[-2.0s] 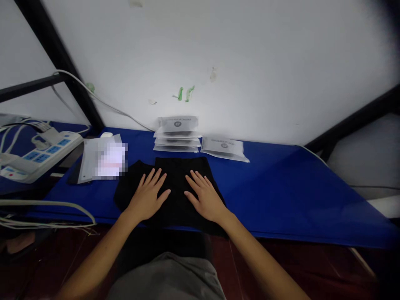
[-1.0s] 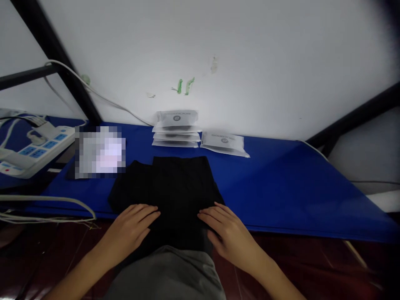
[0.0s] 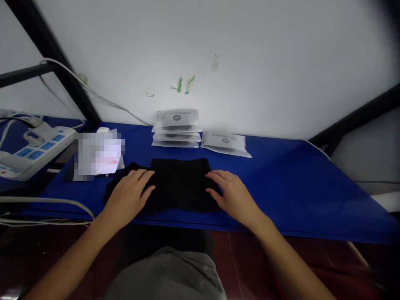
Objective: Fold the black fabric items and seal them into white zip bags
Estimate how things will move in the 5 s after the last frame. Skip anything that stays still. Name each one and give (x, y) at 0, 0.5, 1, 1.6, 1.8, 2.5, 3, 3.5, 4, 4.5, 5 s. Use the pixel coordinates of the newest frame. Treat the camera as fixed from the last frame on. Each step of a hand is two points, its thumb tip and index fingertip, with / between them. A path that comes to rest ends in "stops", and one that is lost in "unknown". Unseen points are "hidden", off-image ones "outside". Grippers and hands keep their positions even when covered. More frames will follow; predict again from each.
black fabric garment: (169, 187) (166, 184) (166, 180) (165, 177) (165, 177) (163, 176) (168, 187) (174, 181) (168, 180) (176, 175) (167, 178)
left hand: (152, 184)/(154, 174) (161, 211)/(163, 192) (160, 204)/(163, 186) (166, 197)/(164, 181) (167, 194)/(164, 178) (142, 191)/(158, 177) (139, 202)/(152, 193) (148, 167)/(149, 162) (167, 191)/(165, 176) (167, 179)/(174, 168) (149, 166)/(157, 157)
right hand: (209, 188)/(203, 179) (196, 209)/(189, 193) (197, 201)/(189, 189) (198, 194)/(190, 187) (199, 192)/(192, 188) (208, 196)/(196, 189) (219, 203)/(210, 202) (213, 172)/(211, 166) (197, 185)/(193, 174) (205, 188)/(203, 179) (180, 218)/(178, 199)

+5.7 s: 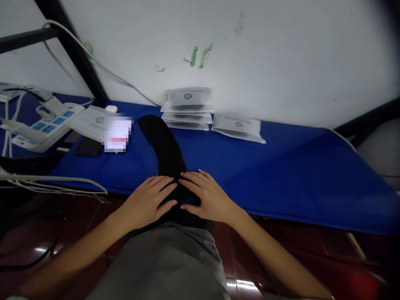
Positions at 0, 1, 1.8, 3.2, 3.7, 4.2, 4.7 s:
black fabric garment: (170, 162) (167, 168) (162, 152) (164, 151) (160, 158) (159, 145) (157, 147)
left hand: (173, 200)/(178, 185) (162, 196)/(166, 191) (154, 154)/(155, 142) (155, 179)/(164, 172) (155, 170)/(159, 166) (148, 132)/(147, 122) (149, 139)/(153, 134)
right hand: (182, 206)/(178, 181) (184, 199)/(176, 193) (172, 151)/(171, 139) (181, 178)/(173, 174) (176, 167)/(169, 165) (165, 133)/(163, 126) (161, 153)/(156, 145)

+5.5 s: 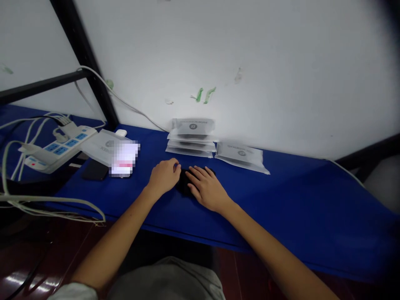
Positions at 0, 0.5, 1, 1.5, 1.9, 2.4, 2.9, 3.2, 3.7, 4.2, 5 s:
frosted white zip bag: (107, 147) (107, 147) (107, 147) (106, 147) (106, 148) (105, 147) (102, 148) (102, 148) (115, 146) (134, 178) (144, 175)
left hand: (179, 166)/(179, 166) (175, 158)/(174, 157) (167, 156)/(167, 152) (136, 149)/(133, 145) (137, 147)/(135, 144) (140, 143)/(139, 143) (137, 145)/(135, 143) (131, 145)/(132, 143) (137, 148)/(140, 148) (165, 185)/(163, 177) (157, 181)/(159, 180)

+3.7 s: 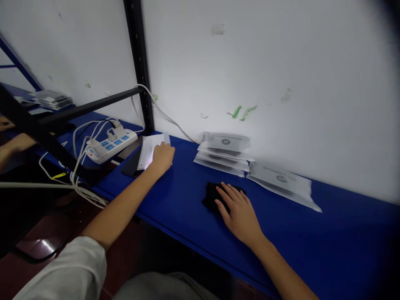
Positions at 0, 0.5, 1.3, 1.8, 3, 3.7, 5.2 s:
black fabric garment: (220, 197) (220, 197) (220, 197) (220, 197) (245, 212) (231, 210) (212, 241)
frosted white zip bag: (154, 151) (167, 182) (174, 181) (174, 181) (214, 194) (197, 179) (198, 185)
left hand: (169, 154)/(171, 155) (192, 195)/(190, 187) (184, 190)/(185, 189) (179, 194)/(183, 192) (192, 191)/(195, 187) (193, 191)/(192, 186) (192, 197)/(193, 194)
right hand: (217, 200)/(216, 188) (219, 201)/(218, 188) (219, 201)/(218, 189) (226, 211)/(223, 197) (217, 211)/(213, 212) (226, 219)/(226, 201) (218, 266)/(206, 233)

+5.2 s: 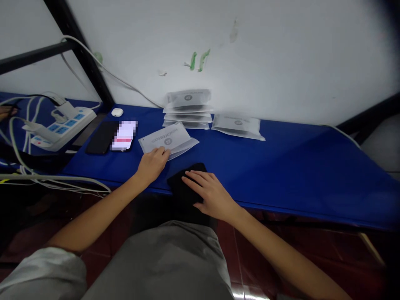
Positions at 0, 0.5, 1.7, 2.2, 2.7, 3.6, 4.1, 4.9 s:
black fabric garment: (188, 183) (187, 186) (184, 167) (178, 163) (176, 161) (180, 151) (176, 149) (170, 144)
frosted white zip bag: (168, 142) (176, 145) (172, 143) (167, 143) (163, 139) (160, 135) (166, 126) (161, 119)
left hand: (165, 155)/(167, 153) (166, 153)/(170, 149) (166, 164)/(171, 158) (163, 163)/(166, 162) (167, 159)/(171, 157) (172, 140)/(174, 145) (171, 149)/(176, 147) (153, 150)/(156, 150)
right hand: (195, 199)/(181, 179) (194, 193)/(179, 188) (186, 164)/(176, 157) (183, 156)/(175, 147) (177, 155)/(168, 151) (172, 152)/(165, 145) unknown

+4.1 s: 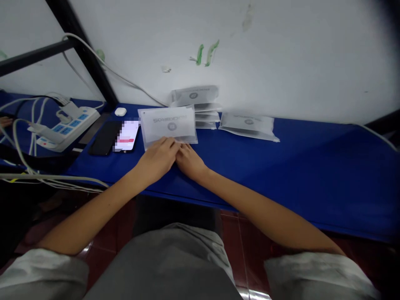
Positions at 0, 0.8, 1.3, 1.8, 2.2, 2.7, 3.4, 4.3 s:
black fabric garment: (180, 151) (173, 147) (174, 158) (170, 157) (166, 157) (166, 159) (167, 157) (165, 159)
frosted white zip bag: (169, 127) (164, 120) (156, 139) (152, 143) (159, 131) (148, 136) (152, 136) (153, 138)
left hand: (173, 151)/(179, 149) (155, 153)/(158, 152) (161, 165)/(163, 167) (161, 167)/(167, 166) (153, 160)/(153, 157) (154, 164)/(158, 161) (147, 160)/(152, 160) (150, 161)/(155, 158)

